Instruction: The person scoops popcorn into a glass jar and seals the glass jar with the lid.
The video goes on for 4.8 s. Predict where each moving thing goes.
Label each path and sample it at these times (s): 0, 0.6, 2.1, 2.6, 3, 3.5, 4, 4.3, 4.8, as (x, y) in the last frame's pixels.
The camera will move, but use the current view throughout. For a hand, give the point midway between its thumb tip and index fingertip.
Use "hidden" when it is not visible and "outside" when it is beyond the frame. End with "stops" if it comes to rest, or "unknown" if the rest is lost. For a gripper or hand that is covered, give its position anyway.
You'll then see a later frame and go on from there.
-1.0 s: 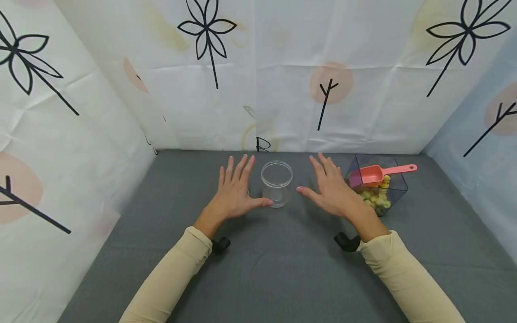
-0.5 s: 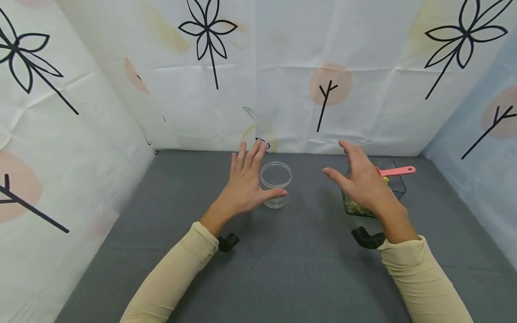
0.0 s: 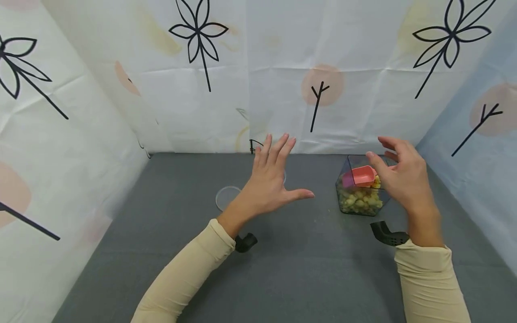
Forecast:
pink plastic scoop: (367, 176) (367, 176) (374, 170) (383, 164) (393, 159) (389, 161) (384, 166) stops
left hand: (302, 167) (345, 170) (366, 167) stops
right hand: (374, 146) (411, 152) (399, 159) (411, 149) (412, 144) (398, 148) (392, 154) (390, 154) (396, 154)

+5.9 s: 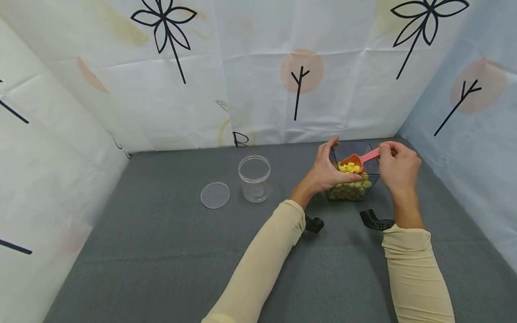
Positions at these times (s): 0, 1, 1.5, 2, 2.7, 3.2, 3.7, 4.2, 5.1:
pink plastic scoop: (359, 161) (360, 162) (365, 161) (364, 162) (364, 162) (368, 160) (373, 157) (376, 153) (379, 150)
scoopful of yellow popcorn: (349, 168) (349, 168) (350, 168) (350, 168) (351, 166) (354, 163) (357, 160) (360, 155) (362, 151)
right hand: (384, 144) (385, 145) (389, 146) (384, 149) (387, 148) (395, 149) (400, 148) (404, 145) (407, 141)

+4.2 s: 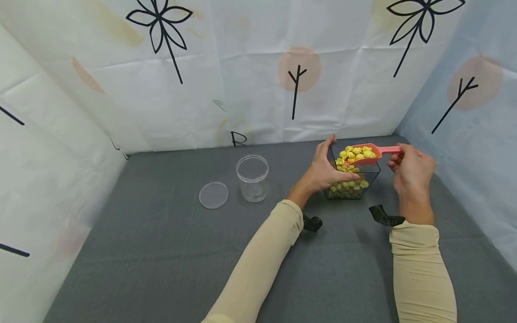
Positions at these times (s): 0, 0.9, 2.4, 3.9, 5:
pink plastic scoop: (374, 152) (376, 148) (333, 132) (283, 145) (276, 152)
scoopful of yellow popcorn: (358, 153) (360, 149) (317, 134) (270, 149) (264, 157)
left hand: (347, 153) (345, 152) (296, 133) (253, 151) (260, 164)
right hand: (401, 143) (404, 139) (360, 120) (307, 130) (297, 135)

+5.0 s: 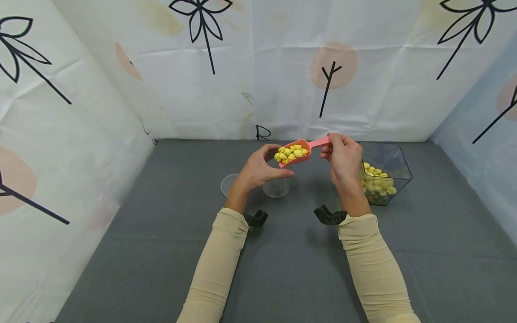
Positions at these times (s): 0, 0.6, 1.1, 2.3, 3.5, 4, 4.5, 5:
pink plastic scoop: (305, 149) (304, 150) (302, 150) (308, 145) (373, 128) (397, 135) (399, 145) (397, 152)
scoopful of yellow popcorn: (291, 153) (291, 155) (283, 161) (278, 186) stops
left hand: (287, 160) (287, 160) (287, 161) (287, 160) (317, 139) (352, 140) (373, 148) (374, 154)
right hand: (328, 134) (329, 133) (329, 131) (339, 127) (420, 111) (447, 117) (443, 126) (434, 131)

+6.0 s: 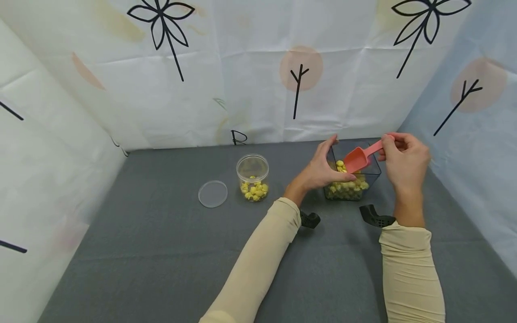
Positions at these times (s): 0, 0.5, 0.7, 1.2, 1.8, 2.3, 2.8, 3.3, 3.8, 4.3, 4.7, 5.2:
pink plastic scoop: (362, 157) (361, 159) (360, 159) (359, 161) (355, 164) (356, 164) (358, 164) (354, 166) (356, 164) (357, 162) (361, 159) (365, 159)
right hand: (387, 135) (380, 135) (381, 137) (377, 141) (372, 144) (376, 144) (377, 143) (372, 145) (375, 144) (380, 144) (386, 144) (388, 145)

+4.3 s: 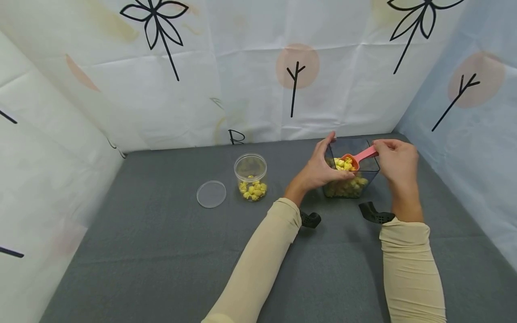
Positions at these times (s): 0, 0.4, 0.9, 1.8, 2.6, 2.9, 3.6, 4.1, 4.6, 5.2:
pink plastic scoop: (355, 159) (360, 157) (363, 156) (369, 152) (373, 147) (372, 143) (362, 133) (342, 128) (316, 128) (289, 135)
scoopful of yellow popcorn: (344, 164) (345, 161) (347, 160) (356, 153) (360, 147) (359, 143) (348, 133) (327, 129) (302, 129) (277, 137)
left hand: (345, 152) (344, 151) (345, 152) (344, 152) (343, 151) (342, 149) (328, 136) (305, 131) (277, 132) (259, 146)
right hand: (377, 140) (384, 140) (386, 142) (397, 140) (403, 135) (404, 132) (394, 121) (371, 115) (344, 114) (317, 126)

